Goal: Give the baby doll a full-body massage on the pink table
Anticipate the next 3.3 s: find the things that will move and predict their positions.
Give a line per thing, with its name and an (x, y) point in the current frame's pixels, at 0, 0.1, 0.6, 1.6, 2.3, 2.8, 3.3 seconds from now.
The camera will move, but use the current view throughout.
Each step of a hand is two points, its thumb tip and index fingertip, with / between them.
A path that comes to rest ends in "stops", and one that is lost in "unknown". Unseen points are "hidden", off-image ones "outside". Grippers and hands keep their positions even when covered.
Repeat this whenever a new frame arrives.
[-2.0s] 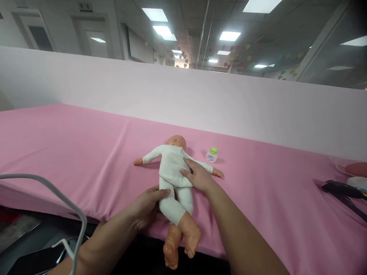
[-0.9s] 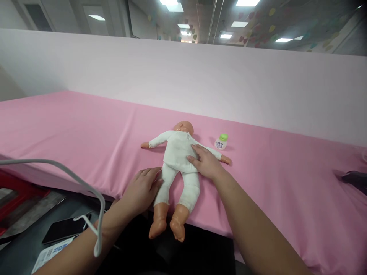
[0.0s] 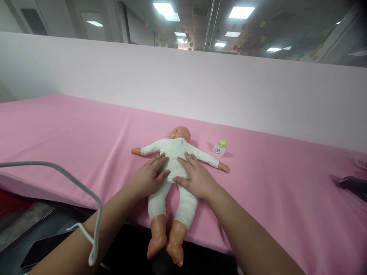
left hand: (169, 171)/(168, 158) (167, 171)/(166, 158) (168, 185)/(176, 176) (174, 192)/(180, 166) (180, 180)/(177, 157) (173, 164)/(179, 155) (176, 156)/(181, 149)
right hand: (174, 178)/(179, 158) (177, 179)/(181, 159) (179, 186)/(179, 182) (175, 188)/(178, 165) (177, 173)/(182, 157) (171, 171)/(180, 153) (175, 160)/(184, 148)

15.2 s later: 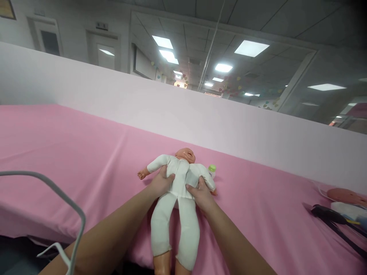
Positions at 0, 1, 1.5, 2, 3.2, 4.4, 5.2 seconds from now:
left hand: (175, 173)/(173, 168) (165, 159)/(161, 159) (179, 144)/(178, 145) (182, 145)/(184, 147) (182, 151)/(182, 148) (184, 152)/(183, 148) (181, 152)/(183, 148)
right hand: (187, 183)/(190, 176) (193, 175)/(199, 187) (194, 152)/(196, 151) (190, 149)/(187, 148) (189, 151)/(188, 148) stops

